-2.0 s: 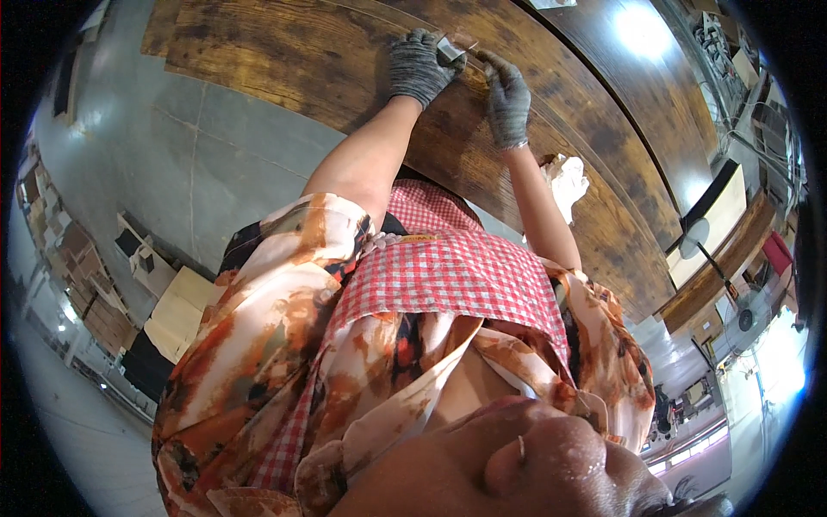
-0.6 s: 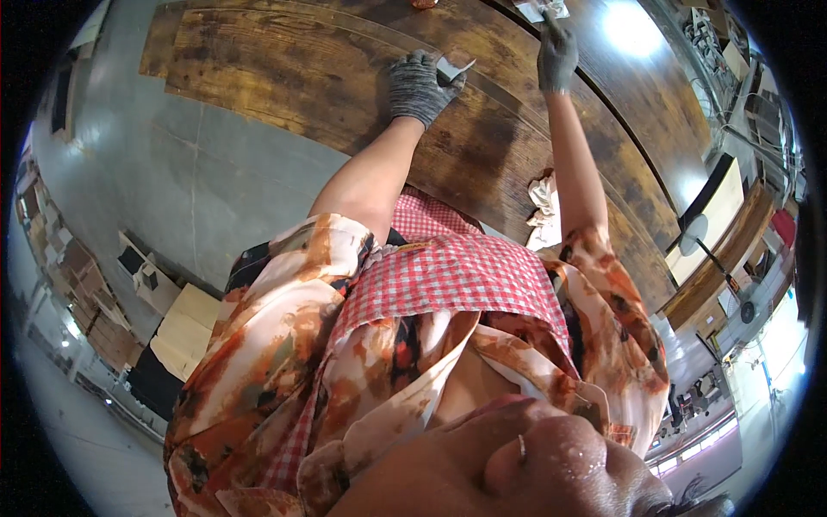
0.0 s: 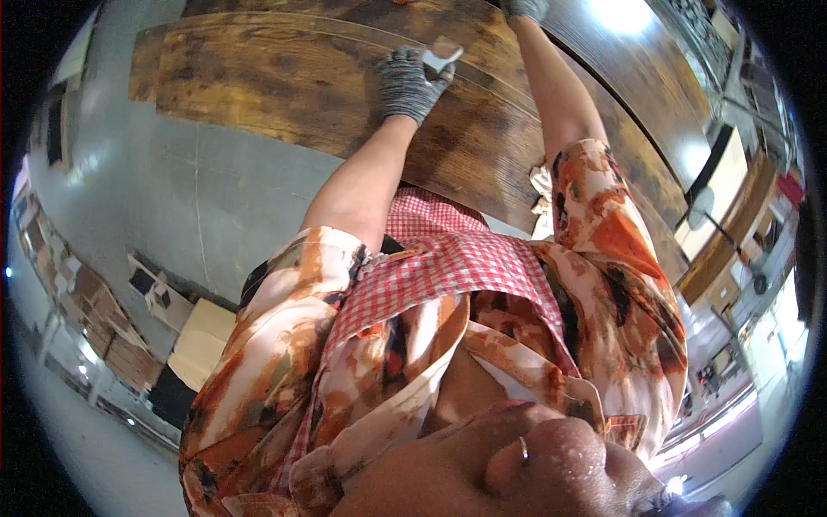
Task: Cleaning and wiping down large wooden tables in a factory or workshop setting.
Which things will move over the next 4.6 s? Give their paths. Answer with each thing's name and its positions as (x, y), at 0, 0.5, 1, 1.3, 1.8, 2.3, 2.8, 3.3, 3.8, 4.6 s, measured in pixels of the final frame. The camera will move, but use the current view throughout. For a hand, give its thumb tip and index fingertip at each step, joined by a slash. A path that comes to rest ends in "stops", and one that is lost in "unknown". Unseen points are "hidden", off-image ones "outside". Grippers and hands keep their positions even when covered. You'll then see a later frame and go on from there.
white cloth rag: (541, 200) (541, 200) (541, 200) (541, 200) (541, 200) (404, 37) (288, 84) (483, 89) (438, 59) (405, 108)
small folded sandpaper piece: (442, 54) (411, 37) (471, 115) (478, 123) (496, 131) (475, 181) (563, 151) (561, 155) (584, 131) (583, 66)
left hand: (452, 71)/(422, 53) (417, 43)/(392, 31) (468, 127)/(457, 113) (471, 137)/(467, 118) (439, 76)/(437, 58) (377, 43)/(371, 18) (299, 79)/(281, 62) (463, 83)/(481, 63) (427, 28)/(421, 1) (406, 38)/(398, 10)
right hand: outside (425, 92)/(444, 74) (481, 149)/(486, 137) (488, 138)/(478, 128) (504, 134)/(495, 128) (489, 191)/(482, 184) (568, 162)/(560, 151) (562, 161)/(559, 154) (578, 139)/(592, 125) (574, 75)/(581, 52)

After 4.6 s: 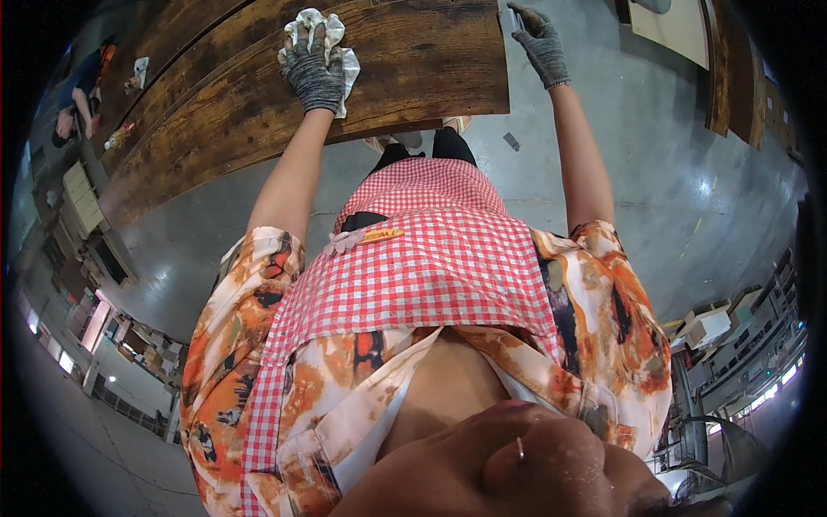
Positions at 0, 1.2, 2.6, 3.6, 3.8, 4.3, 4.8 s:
white cloth rag: (320, 49) (330, 66) (461, 46) (443, 50) (504, 60) (462, 113) (427, 39)
small folded sandpaper piece: (519, 21) hidden (526, 142) (516, 135) (515, 138) (507, 130) (551, 120)
left hand: (340, 48)/(324, 23) (335, 55)/(329, 21) (446, 35)/(467, 15) (433, 29)/(440, 2) (469, 74)/(487, 48) (384, 135)/(397, 123) (346, 66)/(354, 37)
right hand: (514, 33)/(512, 8) (500, 17)/outside (517, 150)/(528, 133) (514, 145)/(523, 131) (512, 146)/(521, 133) (499, 137)/(516, 126) (536, 124)/(556, 121)

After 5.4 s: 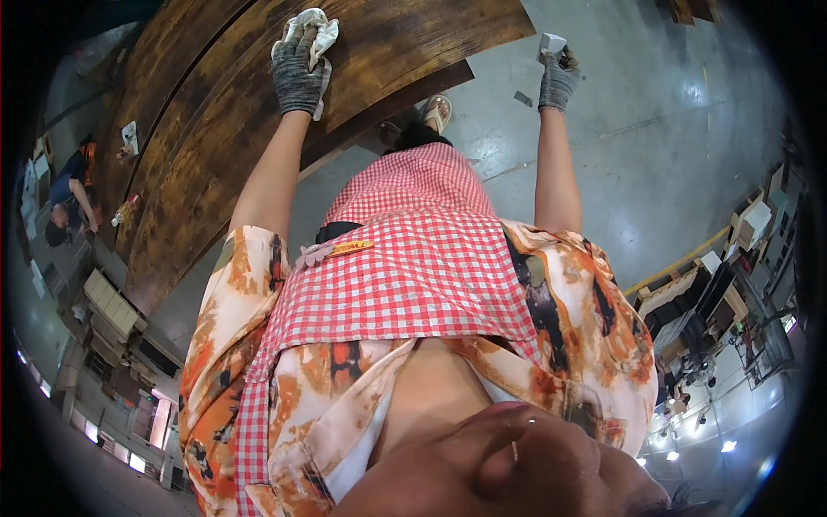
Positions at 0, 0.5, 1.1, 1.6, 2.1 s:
white cloth rag: (310, 41) (299, 56) (281, 74) (282, 72) (433, 39)
small folded sandpaper piece: (552, 47) (500, 68) (454, 85) (426, 120) (474, 126)
left hand: (319, 55)/(316, 26) (309, 74)/(305, 45) (297, 93)/(285, 61) (293, 89)/(287, 58) (430, 64)/(444, 29)
right hand: (539, 51)/(557, 47) (486, 84)/(511, 68) (445, 105)/(470, 82) (420, 137)/(439, 108) (462, 141)/(486, 122)

